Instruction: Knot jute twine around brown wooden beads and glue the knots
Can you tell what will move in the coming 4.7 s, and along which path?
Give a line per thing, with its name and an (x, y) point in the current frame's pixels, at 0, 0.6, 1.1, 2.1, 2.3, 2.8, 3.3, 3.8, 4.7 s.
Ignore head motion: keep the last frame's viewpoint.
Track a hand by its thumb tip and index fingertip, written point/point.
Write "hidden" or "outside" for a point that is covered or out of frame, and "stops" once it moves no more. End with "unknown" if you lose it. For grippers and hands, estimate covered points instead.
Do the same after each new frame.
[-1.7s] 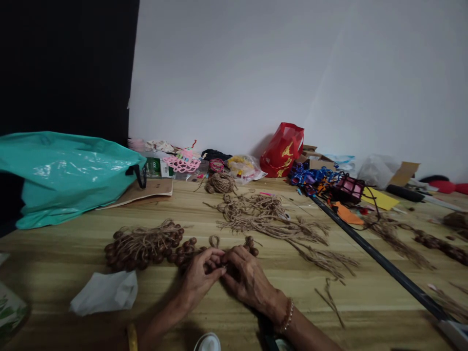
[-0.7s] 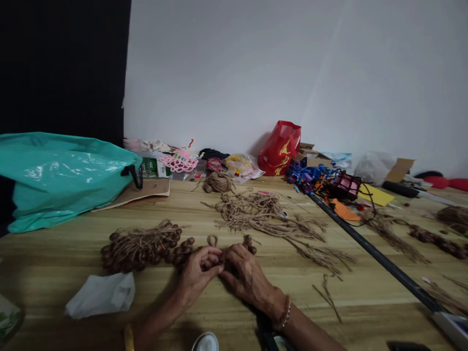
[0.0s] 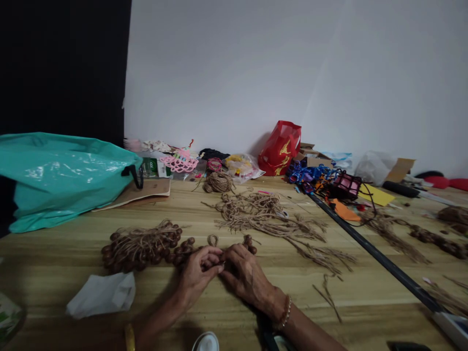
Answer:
left hand: (223, 268)/(222, 256) (223, 268)/(223, 257) (223, 270)/(223, 258) (223, 271)/(223, 258) (223, 270)/(223, 257) (223, 266)/(224, 262) (224, 266)/(223, 267) stops

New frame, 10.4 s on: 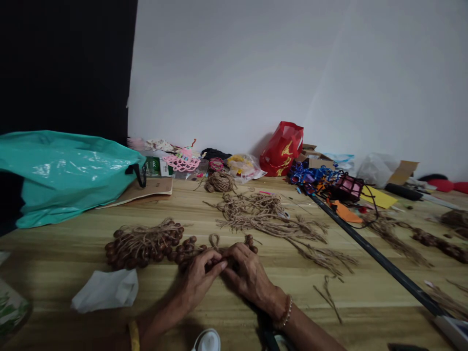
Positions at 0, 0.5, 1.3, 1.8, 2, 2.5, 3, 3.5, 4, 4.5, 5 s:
right hand: (224, 267)/(224, 265) (224, 269)/(223, 265) (225, 270)/(220, 265) (236, 265)/(227, 258) (233, 262)/(230, 261) (228, 262)/(227, 263) (230, 261)/(229, 265) (237, 250)/(238, 255) (238, 243)/(239, 251) (240, 242)/(238, 251) (244, 241)/(246, 251)

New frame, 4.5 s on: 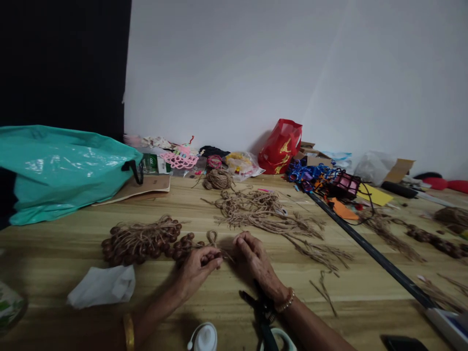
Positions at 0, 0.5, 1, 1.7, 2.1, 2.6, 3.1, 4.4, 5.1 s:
right hand: (237, 239)/(235, 248) (241, 237)/(243, 247) (236, 242)/(236, 247) (220, 265)/(220, 257) (220, 265)/(218, 260) stops

